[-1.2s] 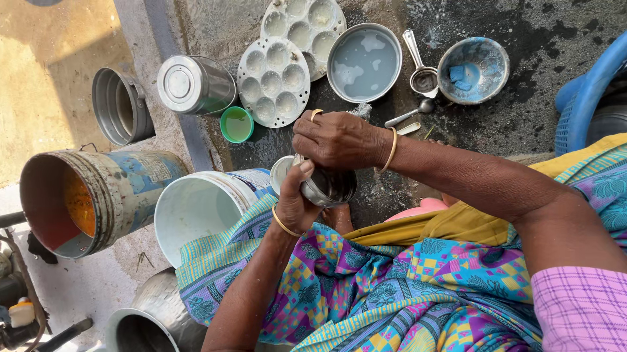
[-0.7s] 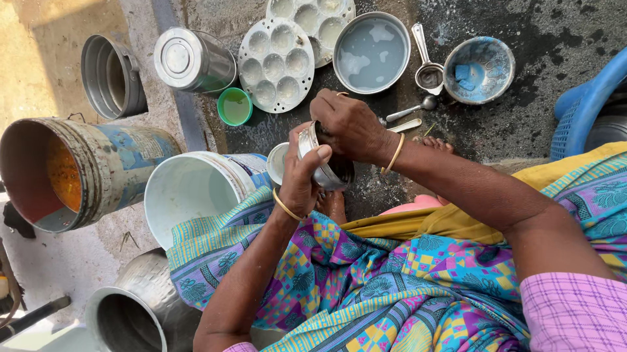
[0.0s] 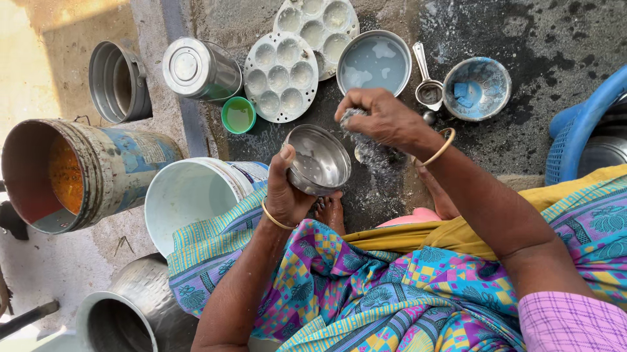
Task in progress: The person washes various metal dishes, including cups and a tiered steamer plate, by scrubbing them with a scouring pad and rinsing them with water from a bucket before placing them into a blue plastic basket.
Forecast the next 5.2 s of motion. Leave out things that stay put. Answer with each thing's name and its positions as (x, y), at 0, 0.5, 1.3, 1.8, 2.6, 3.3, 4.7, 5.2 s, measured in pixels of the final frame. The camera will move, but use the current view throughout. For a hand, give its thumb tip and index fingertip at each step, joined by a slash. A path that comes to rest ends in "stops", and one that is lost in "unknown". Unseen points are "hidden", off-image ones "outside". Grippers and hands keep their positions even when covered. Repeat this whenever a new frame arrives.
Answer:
small round steel bowl: (317, 159) (333, 164) (342, 167) (342, 157) (317, 139) (317, 127) (308, 151) (323, 166)
grey scouring pad: (370, 142) (382, 128) (384, 125) (386, 99) (384, 100) (360, 108) (312, 151) (357, 122)
left hand: (286, 148)/(315, 142) (281, 148)/(340, 140) (304, 155)/(326, 139) (304, 151)/(319, 128) (302, 138)/(307, 124) (343, 147)/(325, 125) (323, 186)/(323, 170) (328, 201)/(303, 179)
right hand: (349, 125)/(342, 123) (366, 100)/(358, 100) (366, 94)/(357, 95) (398, 50)/(378, 56) (390, 72)/(381, 60) (365, 89)/(329, 91) (317, 154)/(316, 142) (354, 123)/(352, 120)

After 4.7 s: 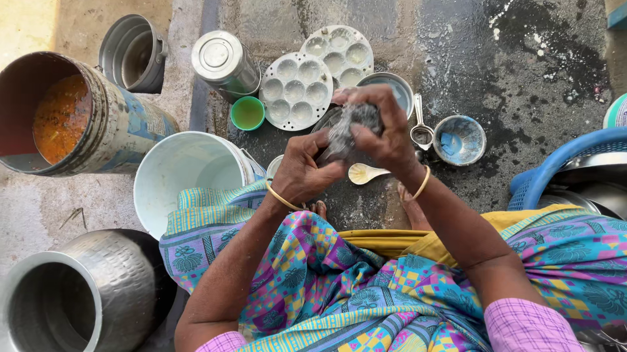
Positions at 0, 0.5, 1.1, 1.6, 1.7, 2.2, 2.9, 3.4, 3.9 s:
small round steel bowl: (338, 135) (353, 144) (352, 155) (349, 159) (349, 154) (347, 159) (345, 152) (346, 150) (348, 147)
grey scouring pad: (351, 127) (384, 120) (380, 136) (376, 140) (368, 139) (363, 146) (366, 127) (373, 127) (372, 123)
left hand: (343, 167)/(345, 154) (349, 175)/(334, 152) (345, 181)/(329, 164) (344, 183)/(330, 168) (343, 180)/(327, 166) (345, 182)/(330, 167) (347, 173)/(327, 164) stops
right hand: (355, 130)/(355, 121) (383, 119)/(379, 120) (365, 138)/(365, 134) (367, 134)/(369, 140) (361, 140)/(365, 141) (359, 140)/(360, 145) (355, 133)/(350, 129) (361, 133)/(351, 127) (356, 126)/(347, 122)

